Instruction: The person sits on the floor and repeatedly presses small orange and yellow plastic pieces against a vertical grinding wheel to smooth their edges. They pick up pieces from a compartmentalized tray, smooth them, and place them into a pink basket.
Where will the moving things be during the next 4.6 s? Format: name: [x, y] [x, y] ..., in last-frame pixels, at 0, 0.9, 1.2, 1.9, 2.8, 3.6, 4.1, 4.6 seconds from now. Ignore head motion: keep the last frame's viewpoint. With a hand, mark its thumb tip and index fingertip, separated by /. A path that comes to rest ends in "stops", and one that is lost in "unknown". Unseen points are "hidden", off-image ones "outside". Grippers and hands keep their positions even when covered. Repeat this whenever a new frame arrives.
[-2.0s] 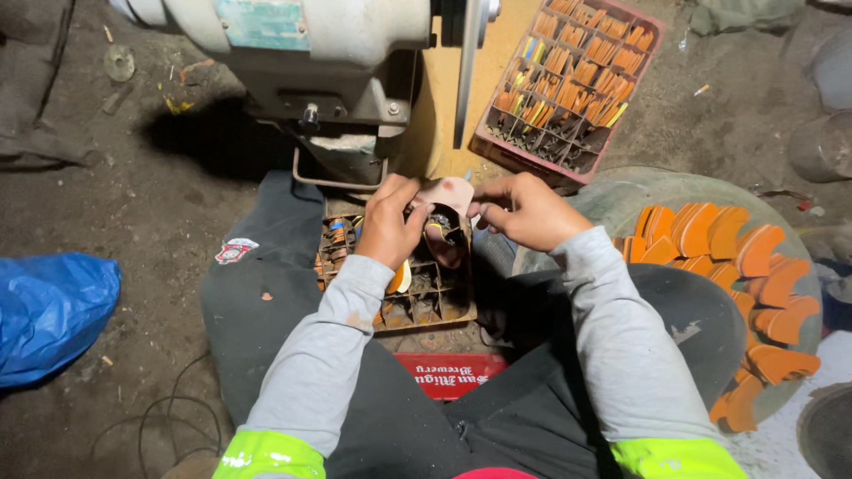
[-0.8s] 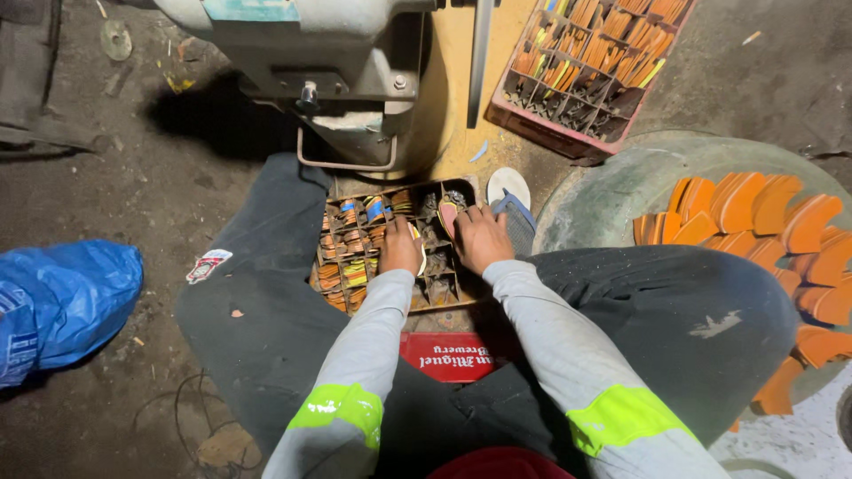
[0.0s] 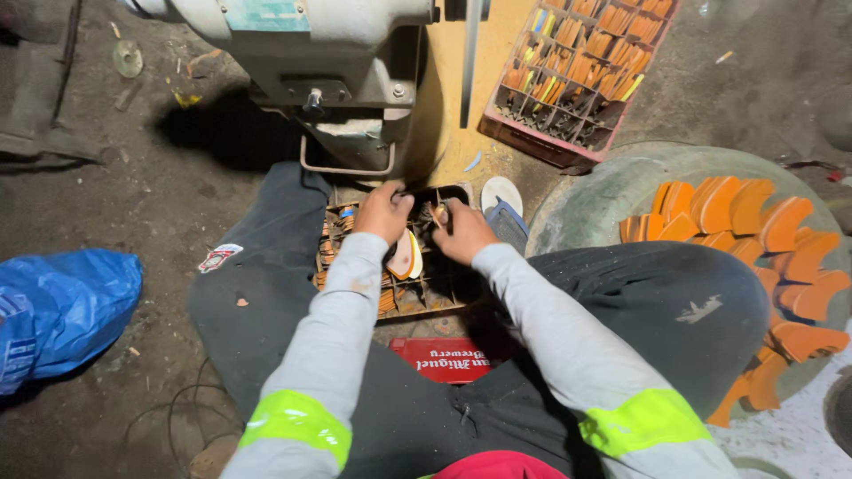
reddish-pink curved plastic piece: [438, 213] [479, 109] [472, 139] [472, 118] [490, 158] [473, 103] [476, 147] [465, 134]
left hand: [410, 198]/[402, 188] [477, 146]/[489, 141] [473, 181]/[476, 163] [475, 166]/[484, 154] [492, 214]/[490, 185] [476, 142]/[476, 141] [485, 184]/[479, 155] [470, 172]/[474, 174]
right hand: [441, 231]/[449, 219] [500, 121]/[490, 87] [503, 154]/[486, 131] [500, 145]/[484, 112] [495, 172]/[498, 140] [505, 124]/[478, 88] [510, 158]/[485, 146] [499, 149]/[474, 124]

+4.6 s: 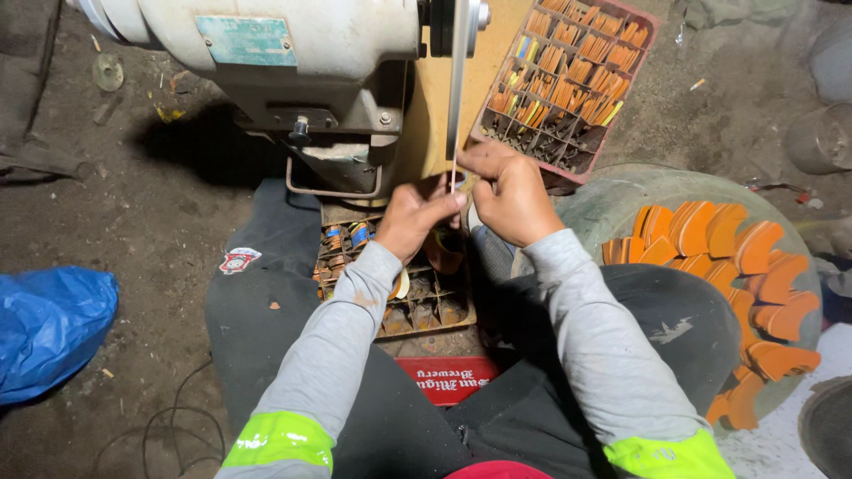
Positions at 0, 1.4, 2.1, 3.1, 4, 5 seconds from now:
reddish-pink curved plastic piece: [454, 166] [431, 232] [399, 266] [373, 270] stops
orange curved plastic piece: hidden hidden [438, 242] [456, 208] [460, 141] [458, 159]
left hand: [459, 200]/[463, 201] [437, 248]/[427, 212] [407, 274]/[383, 257] [452, 236]/[450, 210] [459, 187]/[461, 164] [458, 203]/[457, 179]
right hand: [487, 181]/[462, 156] [437, 224]/[448, 218] [455, 267]/[452, 244] [467, 206]/[470, 207] [482, 157]/[469, 130] [495, 184]/[470, 154]

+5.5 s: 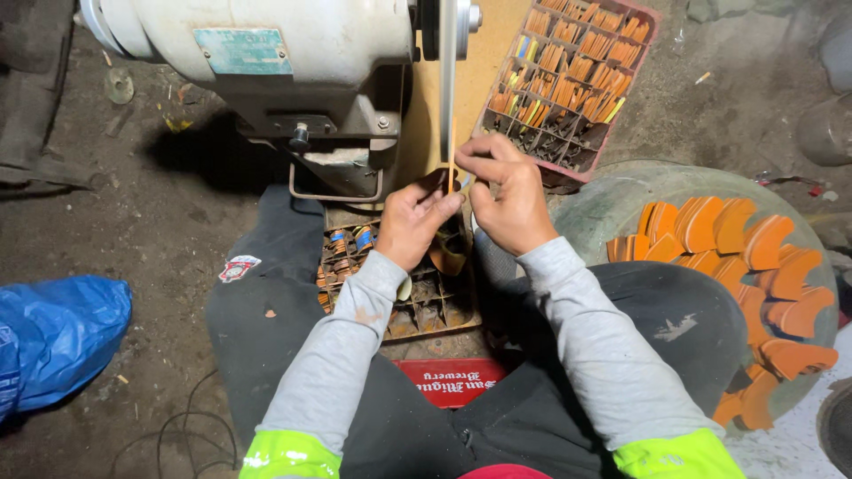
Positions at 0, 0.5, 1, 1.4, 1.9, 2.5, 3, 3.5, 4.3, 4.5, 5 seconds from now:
orange curved plastic piece: [451, 160] [462, 204] [458, 153] [448, 156] [450, 152] [448, 155] [460, 179] [444, 170] [453, 196] [448, 212] [434, 213]
left hand: [455, 202]/[456, 183] [476, 245]/[454, 231] [461, 191]/[468, 188] [451, 192]/[455, 194] [454, 183]/[459, 189] [451, 184]/[456, 188] [457, 205]/[452, 191] [452, 198]/[455, 200] [448, 216]/[441, 200] [428, 225]/[421, 206] [427, 221]/[422, 190]
right hand: [481, 184]/[457, 158] [478, 214]/[470, 184] [483, 165]/[466, 147] [482, 176]/[456, 150] [475, 171]/[455, 147] [472, 173]/[452, 142] [493, 200]/[471, 197] [472, 187]/[453, 165] [495, 200]/[470, 198] [495, 210]/[467, 208] [465, 222]/[464, 221]

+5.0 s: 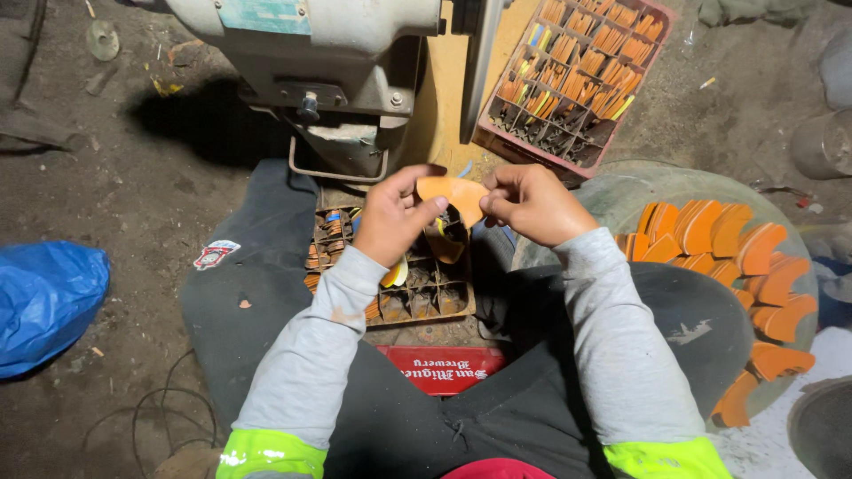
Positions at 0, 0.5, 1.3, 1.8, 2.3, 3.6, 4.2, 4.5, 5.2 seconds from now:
orange curved plastic piece: [453, 193] [397, 216] [392, 262] [393, 244] [402, 250] [404, 249] hidden hidden hidden
orange curved plastic piece: [446, 247] [446, 247] [446, 247] [446, 247] [446, 247] [465, 222] [466, 213] hidden hidden
left hand: [444, 201]/[440, 168] [392, 208]/[400, 191] [361, 238]/[363, 217] [404, 261]/[377, 231] [412, 263]/[396, 238] [396, 266]/[394, 245] [417, 226]/[402, 201] [412, 222]/[398, 192] [417, 213]/[406, 202]
right hand: [483, 205]/[482, 204] [428, 247]/[440, 234] [483, 213]/[489, 195] [446, 244]/[453, 219] [456, 255]/[446, 230] [452, 262]/[450, 238] [450, 256]/[449, 229] [450, 259]/[443, 220] [456, 248]/[451, 239]

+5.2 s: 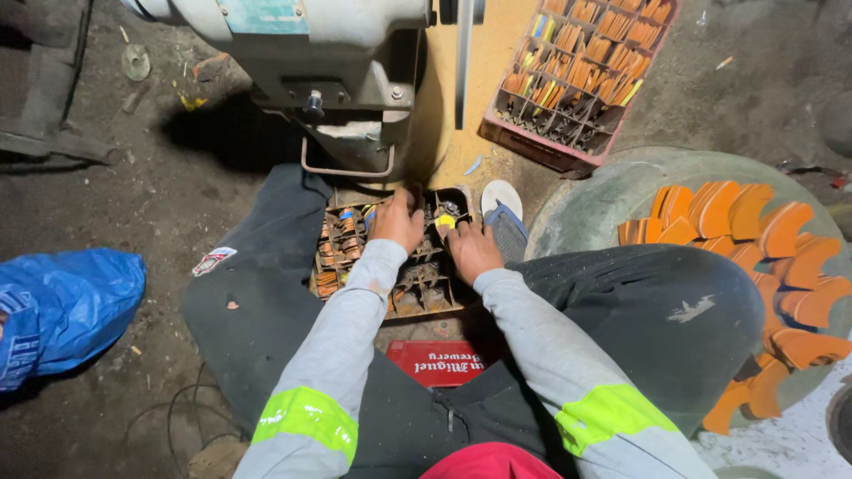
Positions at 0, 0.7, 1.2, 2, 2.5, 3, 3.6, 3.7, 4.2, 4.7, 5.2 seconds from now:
orange curved plastic piece: hidden [438, 239] [486, 166] [491, 125] [483, 93] [485, 93] [489, 100] [488, 94] [500, 129] [503, 95] [479, 86]
left hand: [418, 212]/[408, 202] [437, 215]/[427, 203] [476, 213]/[485, 205] [471, 197]/[469, 174] [469, 169]/[476, 164] [469, 158]/[475, 157] [475, 171]/[483, 159] [474, 158]/[481, 152] [500, 224]/[491, 195] [490, 176]/[486, 178] [468, 159]/[471, 159]
right hand: [459, 247]/[455, 238] [451, 256]/[453, 224] [487, 163]/[497, 139] [498, 152]/[485, 135] [489, 146]/[474, 116] [492, 142]/[479, 112] [500, 147]/[488, 120] [495, 139]/[482, 109] [496, 185]/[495, 148] [512, 127]/[493, 112] [497, 143]/[475, 111]

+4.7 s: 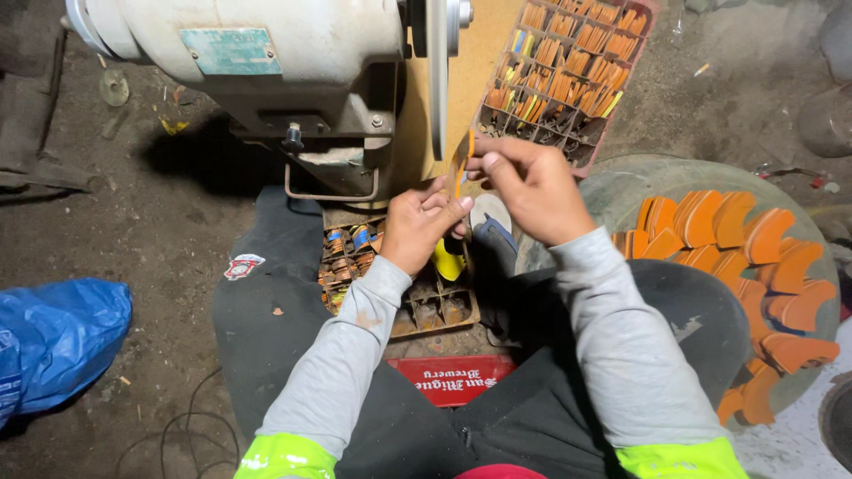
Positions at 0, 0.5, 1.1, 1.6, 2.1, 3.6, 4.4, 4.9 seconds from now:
orange curved plastic piece: [465, 162] [445, 151] [442, 142] [445, 175] [432, 190] [391, 225] hidden hidden
yellow curved plastic piece: [449, 261] [449, 261] [449, 261] [449, 261] [449, 261] [429, 243] [452, 175] [447, 151]
left hand: [470, 202]/[468, 201] [448, 186]/[452, 185] [448, 170]/[453, 170] [454, 210]/[443, 188] [450, 216]/[434, 206] [399, 239]/[380, 212] [445, 238]/[427, 205] [456, 198]/[459, 176]
right hand: [488, 157]/[469, 142] [476, 170]/[451, 139] [469, 157]/[447, 127] [478, 190]/[456, 179] [468, 203]/[443, 181] [445, 273]/[441, 254] [452, 209]/[462, 174] [457, 175]/[453, 132]

